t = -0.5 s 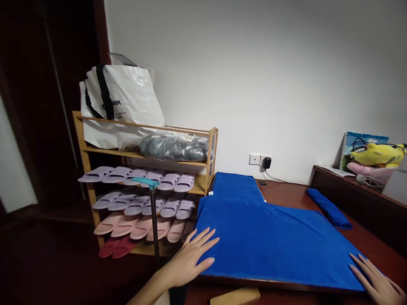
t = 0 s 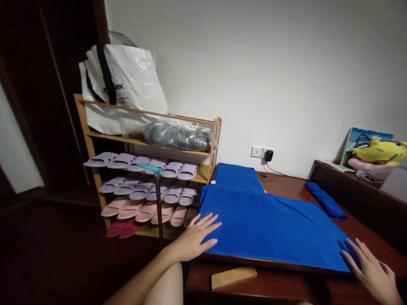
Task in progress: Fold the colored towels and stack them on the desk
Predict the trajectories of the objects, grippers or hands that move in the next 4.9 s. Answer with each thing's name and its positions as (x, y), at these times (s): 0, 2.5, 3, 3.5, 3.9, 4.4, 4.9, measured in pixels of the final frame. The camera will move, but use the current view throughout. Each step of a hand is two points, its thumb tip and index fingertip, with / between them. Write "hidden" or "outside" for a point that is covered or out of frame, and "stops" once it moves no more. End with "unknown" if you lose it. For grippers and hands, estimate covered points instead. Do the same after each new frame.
blue towel with white tag: (270, 227) (264, 216) (274, 222) (300, 198) (286, 187) (270, 176) (264, 193)

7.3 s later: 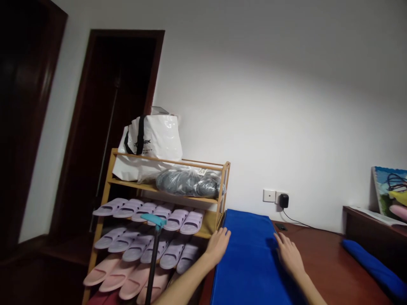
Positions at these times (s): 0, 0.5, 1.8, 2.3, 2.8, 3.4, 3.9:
blue towel with white tag: (251, 271) (255, 294) outside outside (289, 274) (258, 260) (257, 276)
left hand: (228, 239)/(232, 234) (239, 251)/(238, 242) outside (209, 266)/(207, 266) (228, 174)/(224, 176) (238, 197)/(236, 201) (251, 243)/(249, 231)
right hand: (278, 248)/(274, 237) (267, 256)/(266, 244) unknown

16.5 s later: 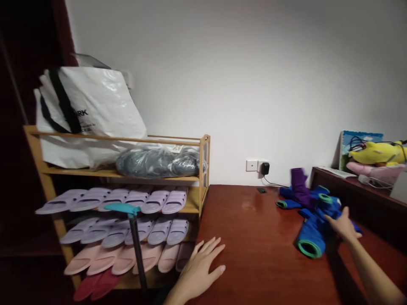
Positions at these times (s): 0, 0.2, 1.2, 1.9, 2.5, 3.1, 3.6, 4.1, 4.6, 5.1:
blue towel with green trim: (318, 225) (306, 214) (286, 223) (257, 255) (270, 260) (284, 265) (256, 257) (255, 260) (262, 280) (277, 277)
rolled purple towel: (300, 186) (304, 196) stops
left hand: (222, 269)/(226, 247) (221, 268)/(226, 245) (221, 266)/(225, 246) (222, 268)/(226, 247) (225, 271)/(227, 250) (224, 272)/(226, 251) (235, 295)/(239, 270) outside/(249, 270) outside/(253, 274) outside/(254, 280)
right hand: (320, 210)/(335, 206) (301, 221)/(310, 212) (287, 242)/(285, 233) (322, 244)/(330, 220) unknown

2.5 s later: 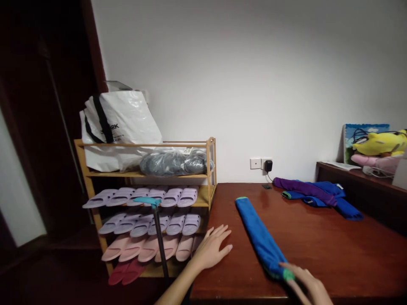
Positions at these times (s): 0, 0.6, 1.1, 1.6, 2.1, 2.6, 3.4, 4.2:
blue towel with green trim: (270, 241) (283, 245) (258, 239) (257, 241) (263, 256) (275, 253) (273, 256) (272, 264)
left hand: (230, 248)/(232, 232) (230, 249)/(232, 234) (238, 261)/(241, 245) (253, 273)/(251, 246) (255, 272)/(254, 250) (254, 275)/(255, 254) (263, 287)/(263, 257) (253, 287)/(250, 261)

